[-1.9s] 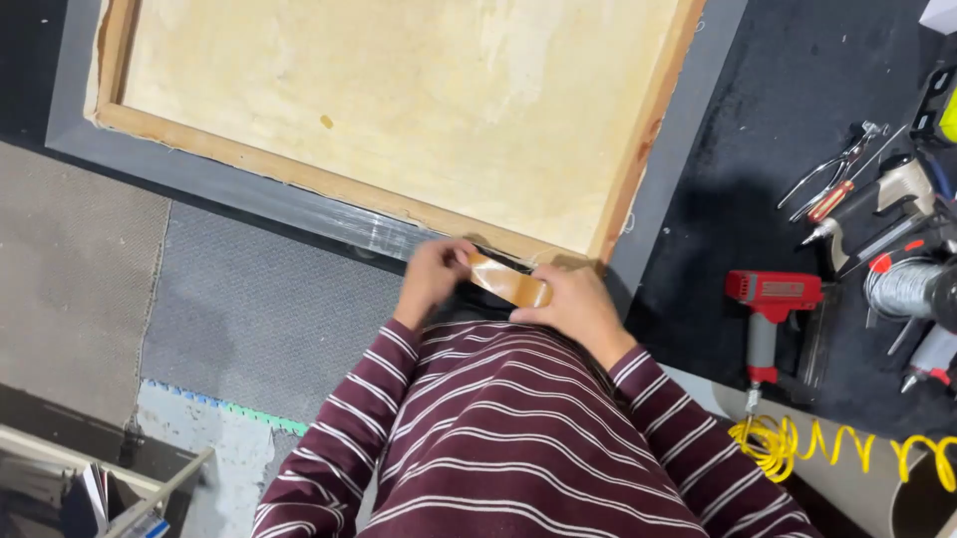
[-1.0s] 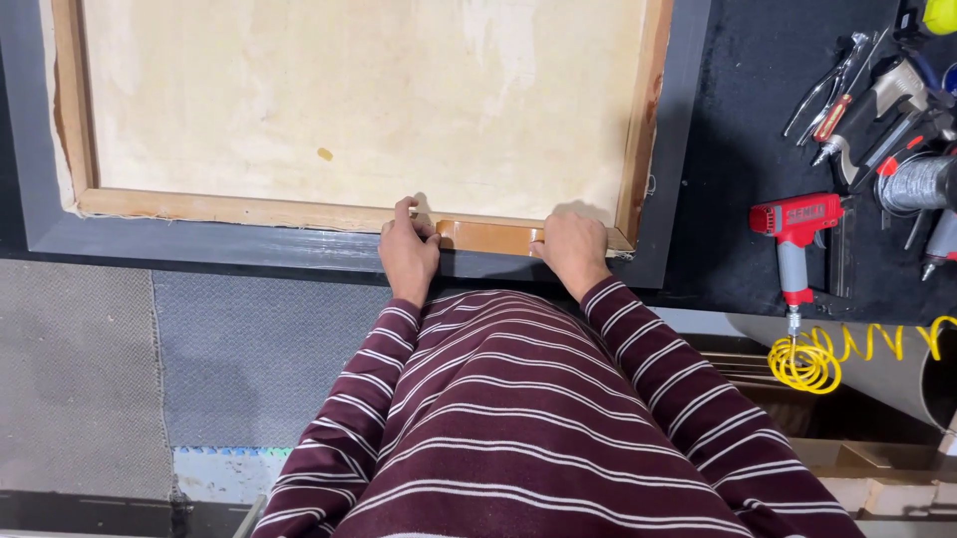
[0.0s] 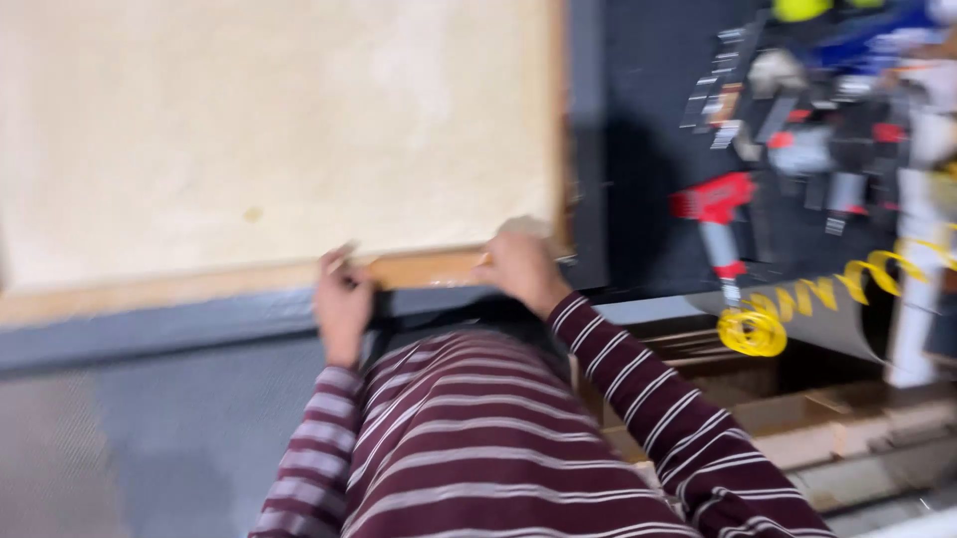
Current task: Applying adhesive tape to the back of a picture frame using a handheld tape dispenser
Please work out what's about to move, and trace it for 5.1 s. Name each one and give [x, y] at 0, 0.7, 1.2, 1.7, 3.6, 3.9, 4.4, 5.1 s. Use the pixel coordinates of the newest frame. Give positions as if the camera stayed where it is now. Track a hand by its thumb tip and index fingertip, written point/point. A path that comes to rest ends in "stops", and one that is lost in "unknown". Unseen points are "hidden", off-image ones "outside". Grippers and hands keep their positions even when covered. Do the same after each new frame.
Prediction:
brown tape roll: [481, 267] [672, 323] [710, 306] [785, 238] hidden hidden outside hidden
yellow tape dispenser gun: hidden outside outside outside outside [742, 109] [656, 78] [639, 107]
left hand: [362, 276]/[349, 253] [584, 250]/[610, 214] [639, 328]/[687, 280] [724, 292]/[743, 226] [539, 266]/[503, 251] [538, 264]/[523, 240] [542, 271]/[541, 256] [524, 255]/[525, 251]
right hand: [473, 273]/[496, 264] [653, 312]/[655, 333] [641, 331]/[640, 316] [723, 280]/[721, 283] outside/[956, 165] [749, 154]/[757, 162] [650, 128]/[653, 115] [751, 195]/[785, 197]

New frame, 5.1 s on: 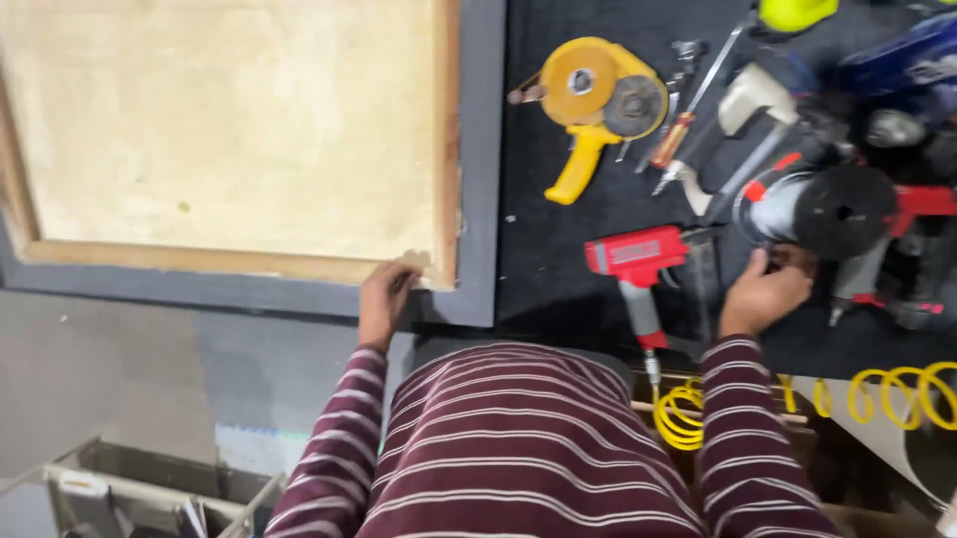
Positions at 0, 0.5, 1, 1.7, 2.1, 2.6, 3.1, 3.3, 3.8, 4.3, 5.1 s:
small razor blade: hidden [726, 324] [458, 295] [454, 278] [438, 282] [437, 279] [430, 277] [428, 277] [430, 281] [425, 278] [418, 280]
cream canvas strip: hidden hidden [430, 282] [425, 286] [422, 284] [421, 282] [414, 283] [413, 283] [409, 284] stops
right hand: [762, 245]/[803, 258] [722, 325]/[745, 334] [455, 299]/[463, 293] [456, 280]/[466, 276] [439, 286]/[446, 283] [434, 283]/[440, 280] [430, 282]/[435, 277] [428, 282]/[434, 278] [429, 286]/[436, 284] [425, 282]/[433, 278] [420, 282]/[424, 280]

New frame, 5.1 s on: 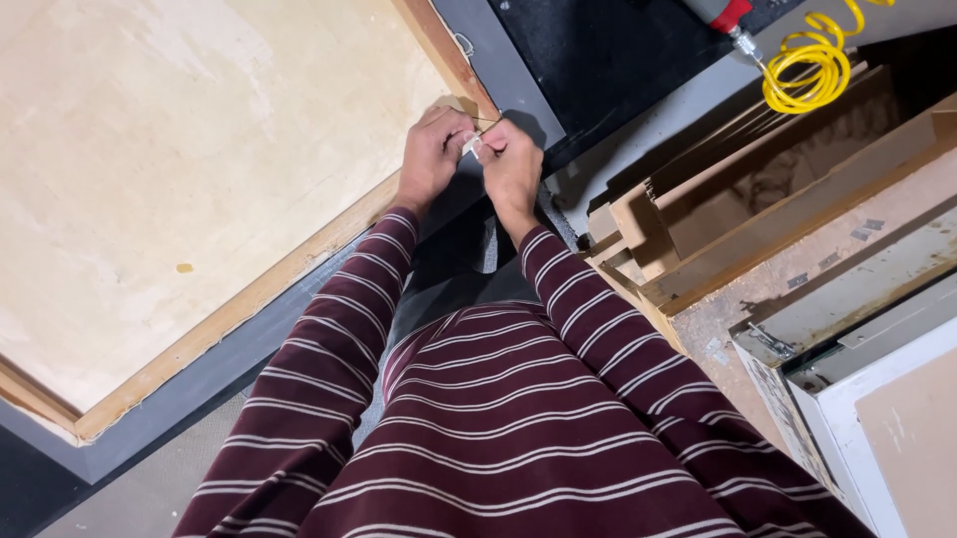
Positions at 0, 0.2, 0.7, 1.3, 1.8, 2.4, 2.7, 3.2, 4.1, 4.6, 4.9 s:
small razor blade: [473, 145] [468, 145] [454, 165] [430, 176] [420, 181] [420, 184] [414, 177] [407, 193] [372, 223] [355, 241] [351, 233]
cream canvas strip: [465, 146] [463, 139] [455, 143] [430, 137] [445, 145] [458, 138] [455, 137] [453, 142] [440, 152] [424, 147] [405, 142]
left hand: [478, 130]/[472, 133] [474, 122]/[469, 127] [461, 116]/[458, 119] [435, 107]/[428, 113] [453, 122]/[448, 123] [460, 102]/[463, 114] [461, 105]/[466, 112] [462, 104]/[466, 113] [474, 102]/[478, 111] [466, 84]/[467, 95] [450, 84]/[443, 86]
right hand: [476, 146]/[478, 140] [473, 150]/[475, 147] [459, 169]/[459, 167] [431, 182]/[435, 183] [425, 183]/[432, 190] [420, 187]/[423, 191] [417, 181]/[420, 186] [406, 194]/[410, 199] [377, 225]/[375, 228] [360, 243]/[361, 251] [357, 237]/[356, 239]

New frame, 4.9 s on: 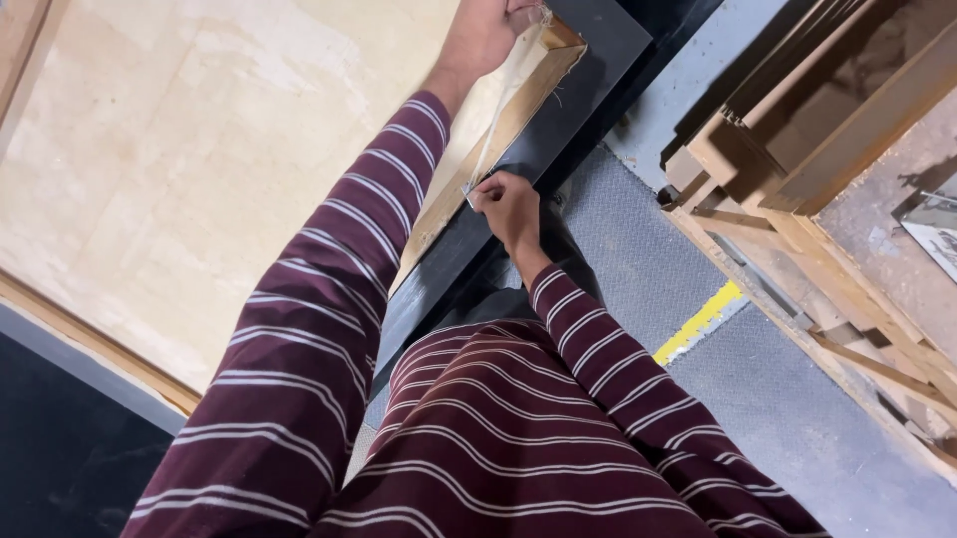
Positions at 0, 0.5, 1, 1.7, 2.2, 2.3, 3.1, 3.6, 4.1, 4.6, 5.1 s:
small razor blade: [470, 194] [559, 224] hidden hidden outside outside outside [569, 41] [462, 115] [472, 204] [435, 179]
cream canvas strip: [505, 87] [565, 75] [637, 110] outside hidden hidden hidden hidden hidden hidden hidden
left hand: [543, 8]/[536, 13] [613, 12]/[611, 0] [633, 52]/[637, 46] outside outside outside [555, 204]/[558, 213] [480, 197]/[474, 193] [491, 179]/[495, 181] [491, 179]/[493, 179] [485, 192]/[488, 197]
right hand: [476, 198]/[475, 200] [563, 233]/[558, 223] [624, 139]/[618, 143] outside outside outside outside [569, 45]/[562, 42] [468, 111]/[453, 117] [473, 200]/[468, 207] [437, 178]/[429, 183]

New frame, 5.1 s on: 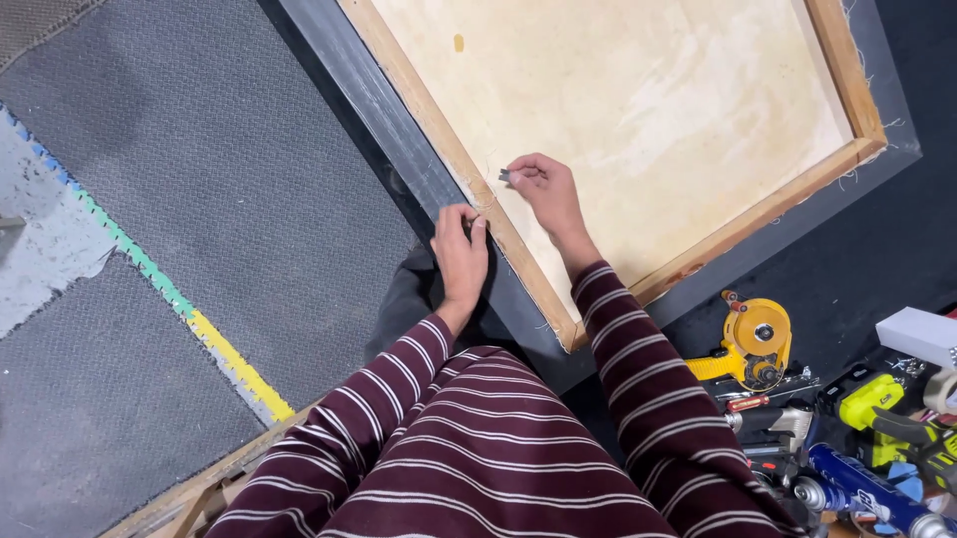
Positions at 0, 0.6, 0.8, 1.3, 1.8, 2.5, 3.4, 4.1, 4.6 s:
small razor blade: [505, 175] [515, 189] [478, 199] [480, 201] [559, 229] [486, 215] [546, 281] outside hidden
left hand: [480, 220]/[475, 221] [485, 217]/[486, 217] [501, 231]/[501, 236] [509, 239]/[511, 245] [492, 223]/[482, 202] [479, 195]/[478, 195] [556, 197]/[553, 192] outside outside
right hand: [506, 177]/[504, 167] [514, 189]/[511, 175] [482, 197]/[475, 188] [484, 202]/[479, 194] [559, 232]/[561, 220] [477, 219]/[479, 211] [532, 285]/[536, 277] outside outside

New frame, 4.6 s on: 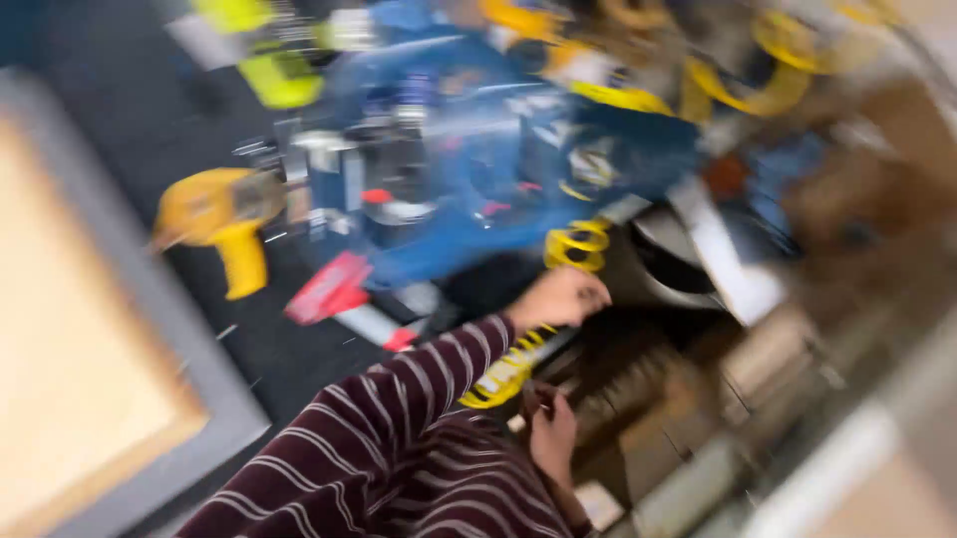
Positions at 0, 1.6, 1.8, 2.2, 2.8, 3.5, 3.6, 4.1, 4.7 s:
right hand: [530, 396]/[534, 387] [230, 346]/[227, 327] [241, 363]/[235, 344] [273, 397]/[278, 364] [262, 390]/[258, 362] outside outside unknown

